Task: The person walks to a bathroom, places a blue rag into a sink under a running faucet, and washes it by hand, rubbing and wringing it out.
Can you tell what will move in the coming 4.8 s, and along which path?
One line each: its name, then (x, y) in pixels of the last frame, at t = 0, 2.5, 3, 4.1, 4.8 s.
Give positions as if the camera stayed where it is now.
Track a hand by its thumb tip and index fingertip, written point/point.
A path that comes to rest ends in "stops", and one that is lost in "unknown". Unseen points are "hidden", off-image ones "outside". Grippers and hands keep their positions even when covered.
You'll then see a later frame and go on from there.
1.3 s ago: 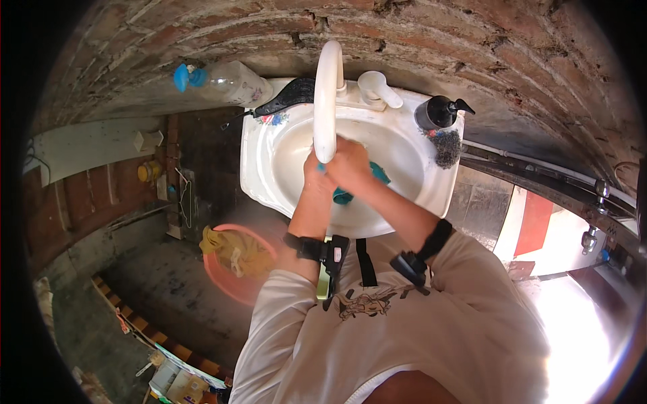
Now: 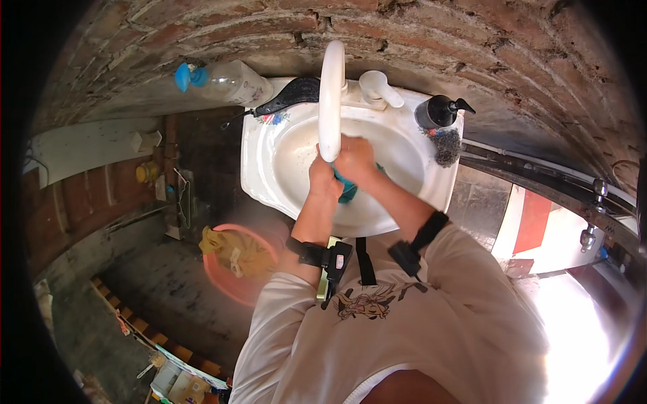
teal rag: (345, 183) hidden (345, 174) (347, 154) (345, 165)
left hand: (317, 143)/(334, 139) (315, 147)/(325, 141) (333, 143)/(342, 135) (319, 151)/(314, 143) (312, 150)/(327, 150)
right hand: (323, 142)/(336, 147) (316, 161)/(317, 152) (328, 144)/(333, 140) (356, 130)/(354, 135) (319, 168)/(326, 165)

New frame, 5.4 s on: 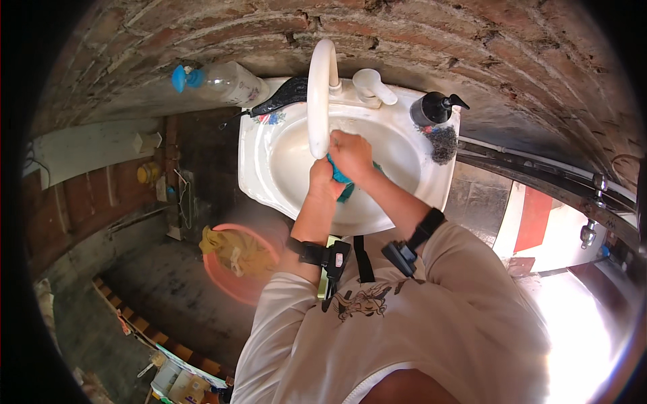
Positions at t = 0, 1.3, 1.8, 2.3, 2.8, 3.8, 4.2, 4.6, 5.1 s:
teal rag: (339, 173) (337, 164) (317, 161) (299, 159) (253, 171) (248, 178) stops
teal rag: (345, 194) (345, 194) (345, 194) (345, 194) (345, 194) (339, 161) (328, 162) (338, 160) (339, 150)
left hand: (327, 148)/(338, 143) (334, 148)/(327, 136) (337, 135)/(342, 146) (291, 148)/(294, 150) (255, 183)/(241, 176) (315, 127)/(331, 122) (309, 131)/(326, 126) (306, 126)/(327, 124) (316, 148)/(319, 142)
right hand: (327, 143)/(335, 147) (345, 151)/(335, 145) (346, 131)/(342, 140) (345, 141)/(345, 146) (357, 158)/(360, 155) (331, 125)/(337, 128) (324, 128)/(332, 137) (336, 120)/(341, 124) (346, 124)/(337, 128)

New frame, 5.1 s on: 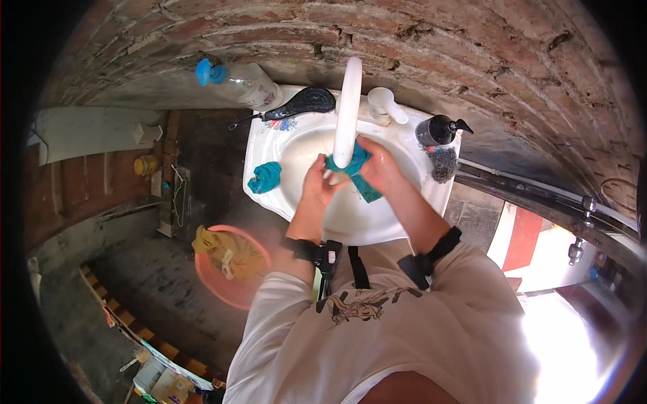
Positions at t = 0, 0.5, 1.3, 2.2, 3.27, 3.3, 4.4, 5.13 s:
teal rag: (352, 161) (350, 170) (346, 185) (324, 188) (344, 177) (345, 177) (337, 169) (350, 170)
left hand: (326, 157)/(328, 151) (325, 142)/(339, 140) (337, 152)/(348, 150) (315, 153)/(331, 153) (324, 143)/(340, 141) (327, 141)/(342, 140) (323, 160)/(339, 159) (327, 154)/(329, 145)
right hand: (359, 137)/(350, 140) (333, 151)/(338, 154) (338, 154)/(344, 153) (322, 167)/(324, 169) (340, 158)/(345, 166) (342, 150)/(347, 160) (323, 185)/(330, 188) (353, 149)/(350, 151)

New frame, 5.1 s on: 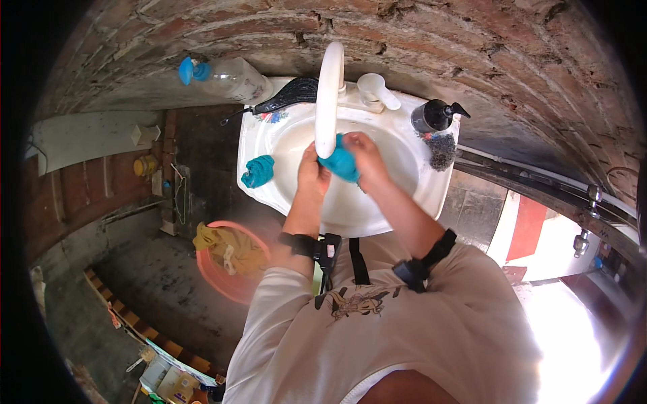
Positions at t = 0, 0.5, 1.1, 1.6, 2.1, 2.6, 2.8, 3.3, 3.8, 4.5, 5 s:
teal rag: (341, 162) (316, 176) (349, 153) (338, 156) (345, 140) (348, 148) (358, 149) (328, 173) (343, 153) (351, 166) (323, 178)
left hand: (318, 146)/(320, 137) (318, 147)/(334, 141) (335, 146)/(327, 130) (308, 144)/(324, 133) (302, 140)/(304, 131) (317, 156)/(318, 144) (317, 165)/(318, 158) (317, 145)/(330, 145) (315, 144)/(329, 138) (322, 148)/(333, 154) (296, 161)/(304, 168)
right hand: (342, 140)/(340, 142) (317, 161)/(320, 158) (352, 137)/(344, 136) (359, 137)/(345, 135) (371, 130)/(370, 123) (364, 136)/(365, 136) (363, 124)/(358, 128) (320, 174)/(328, 163) (350, 129)/(344, 139) (346, 131)/(349, 145) (387, 95)/(377, 100)

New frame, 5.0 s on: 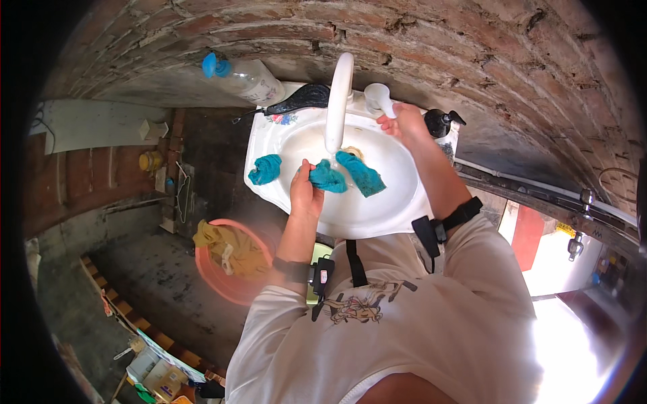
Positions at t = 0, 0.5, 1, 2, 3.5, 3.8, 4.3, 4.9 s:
teal rag: (328, 177) (328, 179) (337, 172) (342, 162) hidden (339, 186) (315, 169) (340, 155)
left hand: (303, 159)/(310, 166) (307, 161)/(312, 162) (320, 159)/(327, 155) (329, 154)/(339, 145) (334, 164)/(346, 162) (328, 170)/(339, 166) (291, 162)/(300, 159) (303, 149)/(315, 145)
right hand: (391, 104)/(381, 108) (379, 110)/(373, 111) (344, 146)/(340, 151) (345, 147)/(347, 136) (347, 162)/(342, 170) (341, 170)/(340, 168) (378, 156)/(371, 155) (369, 142)/(364, 130)

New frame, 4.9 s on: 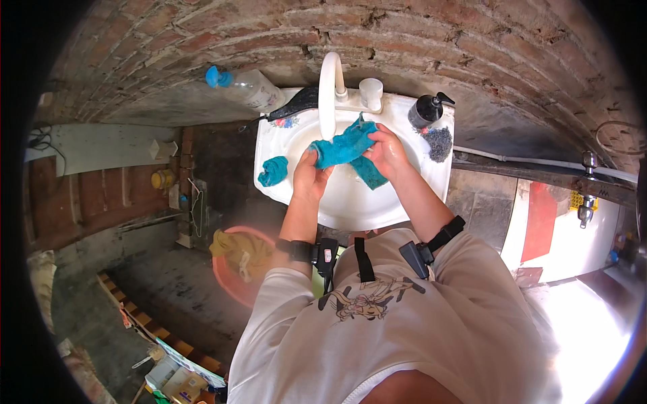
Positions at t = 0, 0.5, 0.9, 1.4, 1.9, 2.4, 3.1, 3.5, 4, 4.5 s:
teal rag: (344, 146) (343, 158) (348, 167) (344, 154) (348, 154) (352, 154) (346, 155) (288, 146) (274, 154) (282, 140)
teal rag: (369, 173) (369, 173) (369, 173) (369, 173) (369, 173) (369, 173) (369, 173) (369, 173) (351, 160) (336, 151)
left hand: (309, 145)/(320, 140) (320, 144)/(336, 141) (328, 140)/(346, 136) (327, 135)/(338, 132) (323, 141)/(331, 131) (333, 140)/(346, 131) (329, 129)/(339, 137) (293, 141)/(287, 135) (261, 141)/(256, 141) (273, 147)/(272, 142)
right hand: (369, 132)/(363, 122) (340, 140)/(347, 133) (332, 140)/(338, 137) (336, 129)/(341, 130) (325, 144)/(323, 134) (342, 127)/(339, 121) (360, 135)/(357, 127) (373, 166)/(374, 165) (361, 172)/(361, 167) (348, 161)/(350, 149)

